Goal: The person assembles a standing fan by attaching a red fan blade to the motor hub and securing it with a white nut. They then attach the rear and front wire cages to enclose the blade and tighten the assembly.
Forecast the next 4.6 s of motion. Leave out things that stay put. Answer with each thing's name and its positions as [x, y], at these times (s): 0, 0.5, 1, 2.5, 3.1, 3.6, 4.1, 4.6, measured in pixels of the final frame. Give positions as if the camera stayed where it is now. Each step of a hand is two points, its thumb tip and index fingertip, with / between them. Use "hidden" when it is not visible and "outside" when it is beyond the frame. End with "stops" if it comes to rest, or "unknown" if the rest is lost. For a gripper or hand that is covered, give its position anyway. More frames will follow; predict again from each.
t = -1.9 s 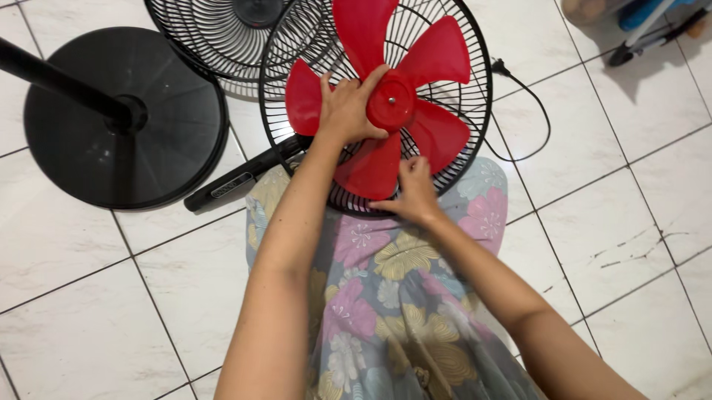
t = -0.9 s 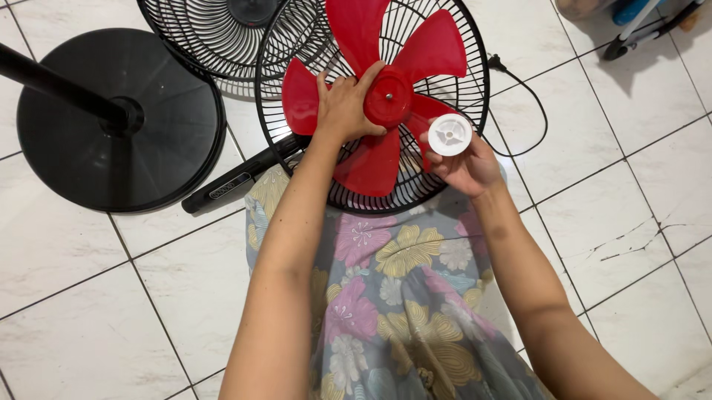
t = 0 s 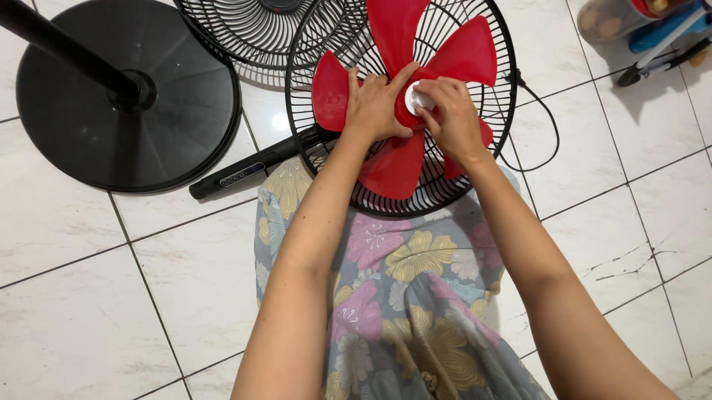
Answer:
red fan blade: [414, 98] [411, 102] [411, 104] [409, 101] [405, 99] [405, 101] [404, 108] [403, 110]
left hand: [407, 136]/[412, 60] [406, 139]/[416, 63] [406, 140]/[416, 63] [405, 141]/[416, 65] [406, 141]/[417, 66] [407, 142]/[418, 67] [407, 146]/[421, 71] [408, 146]/[423, 72]
right hand: [420, 111]/[418, 88] [416, 114]/[428, 97] [420, 124]/[421, 91] [427, 109]/[434, 104] [408, 100]/[431, 103] [407, 102]/[436, 111] [411, 115]/[439, 109] [411, 114]/[438, 107]

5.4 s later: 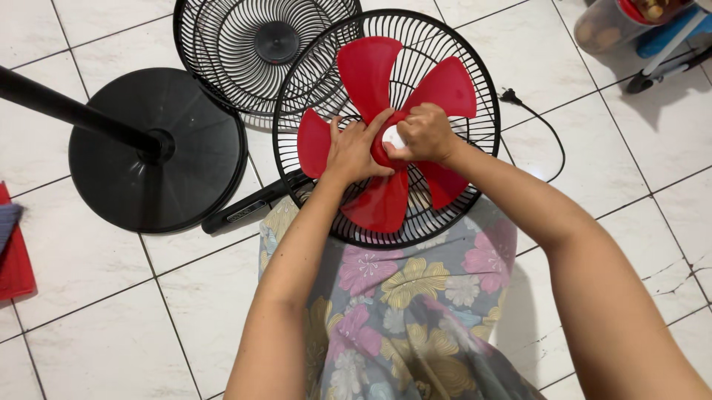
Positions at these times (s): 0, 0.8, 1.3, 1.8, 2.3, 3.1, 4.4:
white plastic nut: [394, 138] [399, 139] [399, 139] [399, 135] [403, 133] [417, 147] [402, 75]
red fan blade: [392, 139] [396, 137] [394, 139] [397, 135] [400, 134] [415, 147] [400, 81]
black fan head with motor, rear cage and neck: [386, 130] [386, 130] [389, 133] [389, 129] [395, 128] [405, 138] [399, 99]
left hand: [390, 176]/[389, 108] [385, 178]/[387, 115] [259, 170]/[247, 151] [287, 172]/[295, 164] [276, 141]/[271, 128] [312, 143]/[306, 122] [299, 161]/[295, 156]
right hand: [387, 144]/[413, 137] [498, 121]/[510, 115] [494, 134]/[477, 141] [493, 136]/[474, 142] [496, 138]/[479, 144] [502, 144]/[489, 147] [524, 96]/[512, 101]

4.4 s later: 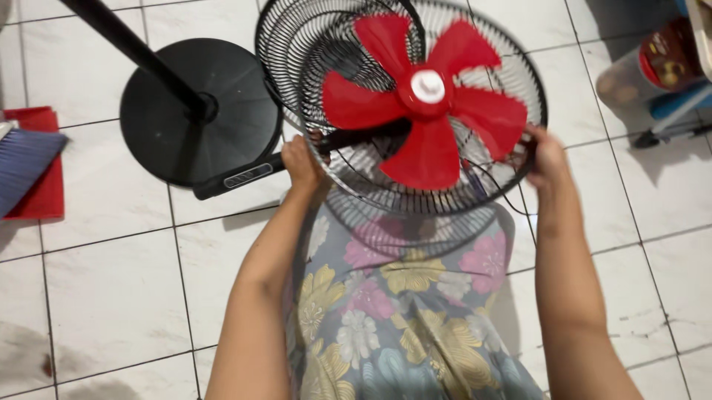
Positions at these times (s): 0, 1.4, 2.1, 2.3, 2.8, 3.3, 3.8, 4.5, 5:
red fan blade: [425, 92] [358, 67] [375, 74] [396, 93] [375, 72] [409, 70] [415, 76] [411, 78] [403, 85]
black fan head with motor, rear cage and neck: [421, 106] [353, 85] [376, 96] [401, 114] [444, 116] [453, 110] [445, 108] [435, 109] [427, 102]
left hand: [320, 144]/[318, 139] [279, 117]/[285, 124] [297, 149]/[299, 154] [315, 169]/[310, 176] [361, 169]/[351, 146] [365, 170]/[362, 153] [361, 177]/[358, 158] [355, 180]/[351, 160] [351, 177]/[345, 155]
right hand: [533, 124]/[522, 127] [413, 150]/[418, 134] [411, 169]/[406, 157] [436, 167]/[435, 157] [491, 164]/[489, 127] [521, 142]/[506, 119] [511, 128]/[489, 112] [497, 122]/[477, 108] [486, 96]/[465, 86]

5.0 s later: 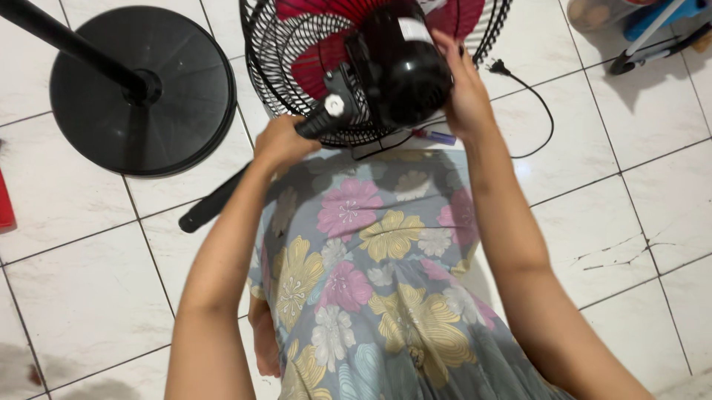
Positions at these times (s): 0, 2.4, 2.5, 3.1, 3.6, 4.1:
red fan blade: [362, 33] [350, 119] [352, 119] [350, 94] [350, 107] [352, 105]
black fan head with motor, rear cage and neck: [389, 53] [346, 90] [347, 88] [345, 73] [336, 86] [336, 83]
left hand: [316, 148]/[307, 123] [288, 116]/[280, 123] [290, 117]/[282, 121] [284, 118]/[274, 107] [312, 115]/[300, 85] [320, 113]/[308, 94]
right hand: [456, 39]/[432, 28] [391, 45]/[389, 54] [391, 44]/[389, 53] [456, 59]/[451, 59] [440, 103]/[430, 105] [439, 92]/[415, 95]

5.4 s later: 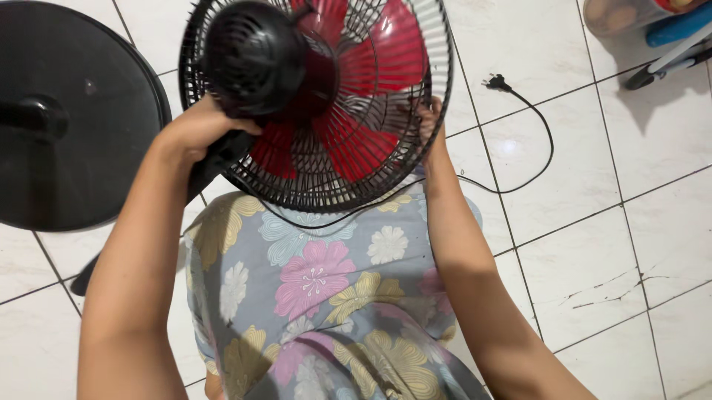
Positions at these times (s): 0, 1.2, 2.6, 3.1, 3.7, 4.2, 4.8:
red fan blade: [334, 100] [155, 73] [204, 75] [188, 65] [122, 39] [184, 48] [299, 73]
black fan head with motor, rear cage and neck: [291, 76] [110, 156] [124, 139] [98, 147] [67, 149] [102, 141] [238, 65]
black front wire cage: [323, 100] [393, 51] [477, 33] [413, 48] [349, 62] [334, 91] [334, 91]
left hand: [258, 130]/[265, 106] [120, 240]/[113, 191] [148, 218]/[154, 178] [136, 234]/[141, 181] [121, 226]/[92, 162] [142, 206]/[129, 159] [213, 143]/[213, 111]
right hand: [424, 101]/[419, 98] [378, 158]/[379, 158] [560, 115]/[554, 92] unknown

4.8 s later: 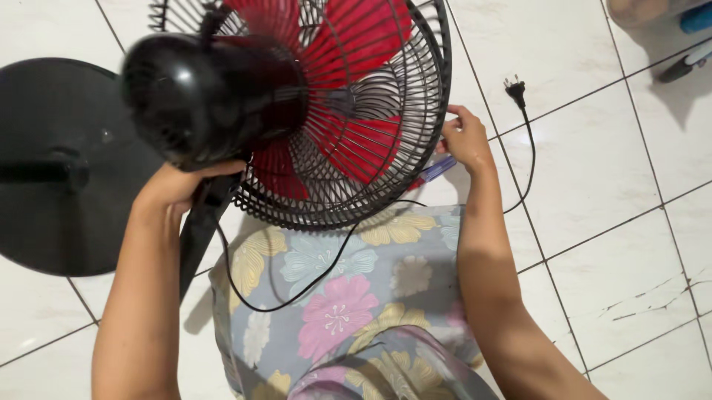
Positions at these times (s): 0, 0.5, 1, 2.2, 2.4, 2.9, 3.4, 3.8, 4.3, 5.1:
red fan blade: [323, 94] [320, 113] [325, 109] [328, 105] [325, 104] [325, 107] [325, 108] [325, 109] [330, 131] [324, 135]
black fan head with motor, rear cage and neck: [261, 91] [302, 105] [308, 93] [314, 85] [312, 84] [316, 85] [314, 89] [314, 91] [315, 111] [310, 117]
black front wire cage: [356, 106] [336, 129] [336, 125] [336, 126] [333, 124] [336, 125] [335, 128] [338, 128] [327, 146] [317, 153]
blue and red screwdriver: [434, 171] [434, 171] [434, 171] [434, 171] [434, 171] [434, 171] [434, 171] [434, 171] [431, 171] [430, 196]
left hand: [240, 171]/[238, 138] [284, 163]/[287, 142] [290, 151]/[285, 121] [300, 142]/[290, 122] [299, 140]/[286, 122] [301, 140]/[288, 121] [302, 143]/[292, 124] [298, 136]/[290, 116] [302, 133]/[275, 98] [262, 196]/[260, 192]
right hand: [444, 126]/[443, 112] [439, 152]/[443, 137] [439, 154]/[444, 141] [442, 147]/[441, 138] [440, 145]/[440, 138] [447, 135]/[442, 126] [444, 131]/[439, 127] [445, 129]/[438, 126] [444, 163]/[446, 152] [426, 155]/[434, 140]

